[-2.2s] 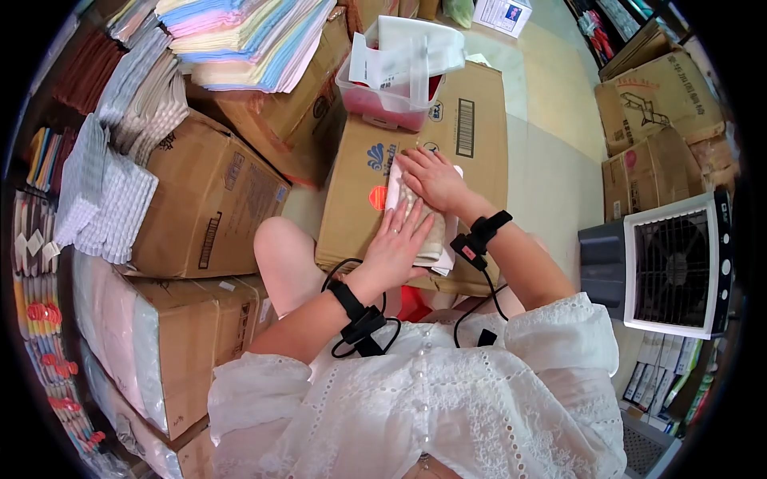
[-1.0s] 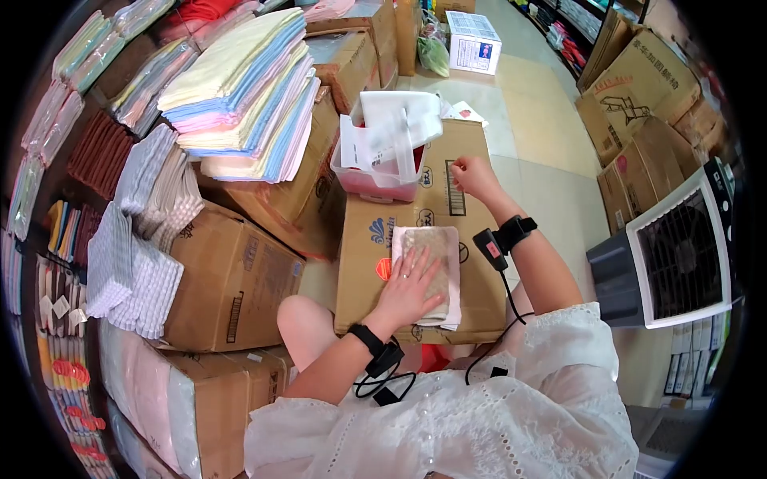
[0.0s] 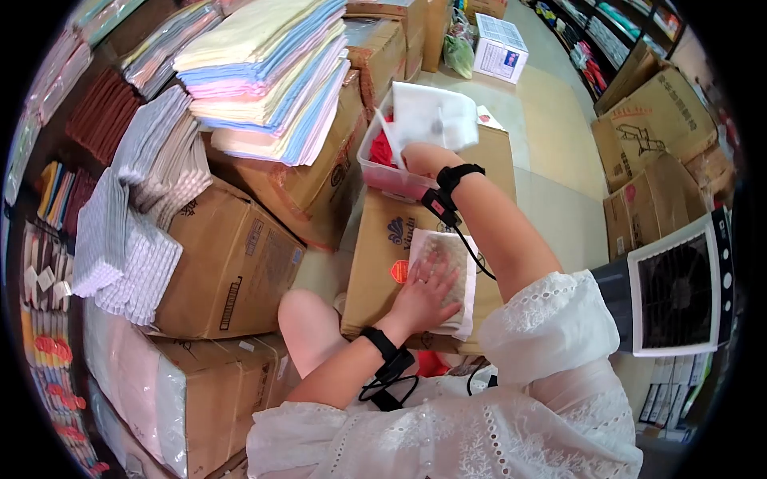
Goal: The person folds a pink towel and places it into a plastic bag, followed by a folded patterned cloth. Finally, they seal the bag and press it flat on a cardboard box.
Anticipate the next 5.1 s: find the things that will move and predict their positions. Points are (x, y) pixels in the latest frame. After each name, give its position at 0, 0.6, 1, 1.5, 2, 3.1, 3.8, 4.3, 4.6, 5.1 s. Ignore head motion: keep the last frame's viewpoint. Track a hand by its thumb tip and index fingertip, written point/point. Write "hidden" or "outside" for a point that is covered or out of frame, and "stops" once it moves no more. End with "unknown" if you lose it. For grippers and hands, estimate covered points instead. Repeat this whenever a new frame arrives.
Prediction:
clear plastic bin with red ribbons: (403, 163) (415, 161) (413, 158) (408, 160) (423, 154) (424, 164) stops
stack of frosted plastic bags: (434, 117) (420, 120) (419, 118) (414, 119) (417, 118) (410, 121) stops
red ribbon strip: hidden hidden hidden hidden hidden (444, 135) (442, 269) stops
left hand: (457, 302)/(454, 267) (457, 302)/(454, 267) (444, 283)/(442, 255) (404, 271)/(399, 270) (405, 273)/(402, 273) (406, 275)/(404, 274) (431, 269)/(429, 262) (439, 292)/(442, 270) (445, 306)/(443, 271) (443, 311)/(442, 266)
right hand: (408, 167)/(410, 166) (427, 144)/(431, 142) (388, 171)/(390, 170) (391, 185)/(398, 178) (406, 163)/(412, 166) (444, 145)/(440, 136) (445, 281)/(451, 278) (466, 206)/(469, 208) (460, 124)/(469, 121) (469, 95)/(475, 97)

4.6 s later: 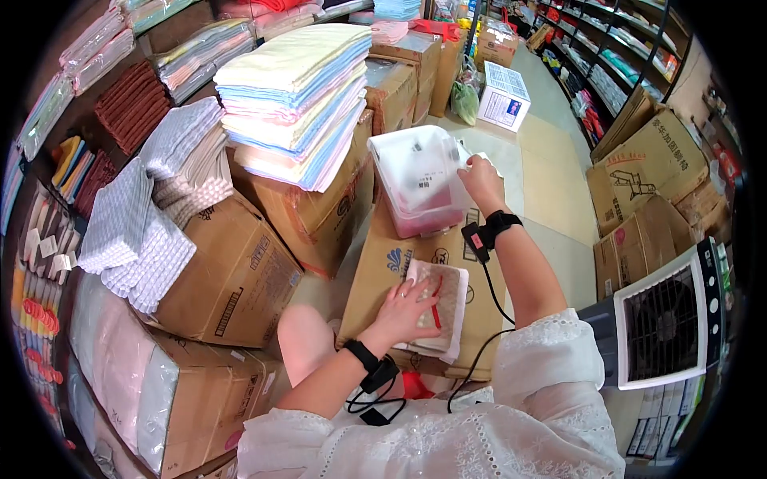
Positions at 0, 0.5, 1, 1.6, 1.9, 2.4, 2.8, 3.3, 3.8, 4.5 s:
frosted printed plastic bag: (422, 165) (431, 158) (515, 240) (350, 329) (345, 343) (345, 349) (366, 350) (396, 348) (405, 358) (372, 304)
left hand: (435, 329)/(435, 297) (433, 333)/(435, 292) (438, 294)/(436, 271) (363, 305)/(360, 304) (350, 322)/(357, 320) (347, 322)/(347, 330) (372, 322)/(367, 332) (394, 315)/(391, 323) (382, 335)/(386, 342) (382, 304)/(374, 316)
right hand: (460, 167)/(468, 165) (470, 142)/(474, 144) (555, 221)/(545, 218) (371, 312)/(365, 301) (366, 317)/(358, 307) (355, 360)/(358, 319) (384, 339)/(377, 347) (418, 336)/(413, 342) (434, 357)/(430, 368) (450, 316)/(453, 307)

